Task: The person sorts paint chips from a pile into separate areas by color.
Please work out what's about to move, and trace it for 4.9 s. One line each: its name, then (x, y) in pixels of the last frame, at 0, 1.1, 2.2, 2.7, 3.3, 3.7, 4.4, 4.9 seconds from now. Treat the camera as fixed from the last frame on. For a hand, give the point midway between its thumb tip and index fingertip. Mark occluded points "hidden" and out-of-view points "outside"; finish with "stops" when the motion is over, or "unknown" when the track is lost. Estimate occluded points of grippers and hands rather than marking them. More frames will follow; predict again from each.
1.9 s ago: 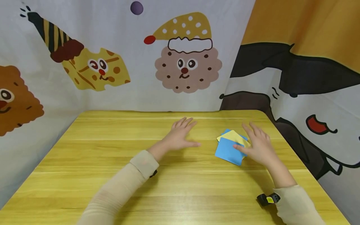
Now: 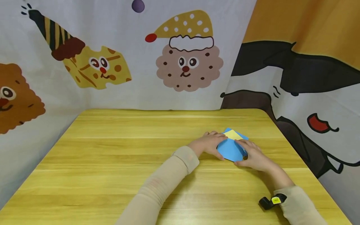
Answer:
blue paint chip: (232, 150) (220, 145) (184, 136) stops
left hand: (228, 149) (218, 144) (182, 136) (180, 135) (179, 135) (180, 133) (199, 134) (214, 140)
right hand: (236, 152) (226, 147) (189, 136) (187, 134) (187, 135) (190, 134) (211, 137) (227, 141)

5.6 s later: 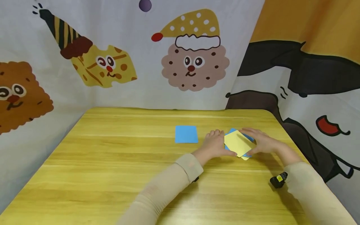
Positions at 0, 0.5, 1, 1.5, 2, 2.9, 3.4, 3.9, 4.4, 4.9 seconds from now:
pale yellow paint chip: (238, 143) (239, 144) (239, 144) (239, 144) (238, 143) (226, 144) (211, 149) (198, 154) (189, 161) (189, 162)
left hand: (232, 143) (236, 145) (235, 147) (236, 146) (235, 144) (221, 143) (206, 148) (193, 155) (183, 162) (182, 163)
right hand: (244, 143) (243, 142) (240, 144) (240, 144) (241, 143) (231, 144) (216, 150) (203, 155) (194, 161) (194, 163)

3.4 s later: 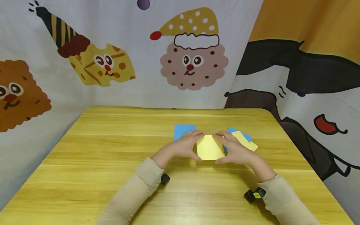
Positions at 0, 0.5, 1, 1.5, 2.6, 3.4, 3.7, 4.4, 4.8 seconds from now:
pale yellow paint chip: (210, 148) (196, 154) (187, 160) stops
left hand: (205, 148) (191, 154) (182, 161) (181, 162) (200, 155) (228, 146) (231, 144) stops
right hand: (215, 149) (201, 154) (193, 160) (193, 162) (223, 145) (238, 142) stops

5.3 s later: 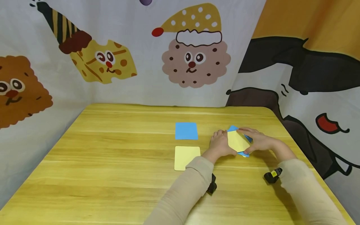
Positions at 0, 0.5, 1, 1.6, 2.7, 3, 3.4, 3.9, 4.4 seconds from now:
pale yellow paint chip: (238, 141) (240, 143) (237, 144) (223, 147) (189, 157) stops
left hand: (233, 142) (236, 143) (232, 144) (217, 147) (184, 156) (182, 158) (183, 160) (184, 159) (198, 151)
right hand: (242, 141) (244, 143) (242, 144) (230, 147) (197, 157) (194, 158) (195, 160) (195, 160) (208, 155)

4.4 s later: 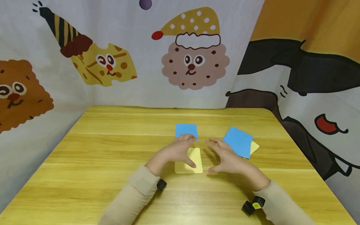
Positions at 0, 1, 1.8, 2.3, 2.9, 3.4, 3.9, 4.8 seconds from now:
blue paint chip: (238, 144) (238, 144) (239, 143) (239, 143) (240, 144) (238, 141) (223, 136) (195, 129)
left hand: (198, 152) (231, 143) (237, 142) (236, 143) (237, 144) (235, 141) (220, 134) (192, 128)
right hand: (208, 156) (240, 149) (245, 145) (244, 147) (244, 147) (241, 145) (228, 137) (199, 130)

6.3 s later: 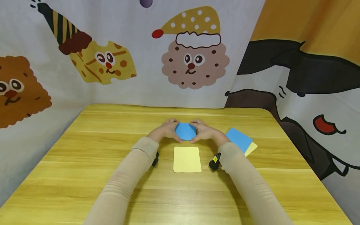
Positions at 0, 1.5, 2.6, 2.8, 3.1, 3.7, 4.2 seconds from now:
left hand: (182, 131) (202, 132) (234, 140) (236, 140) (238, 141) stops
right hand: (190, 132) (216, 139) (244, 143) stops

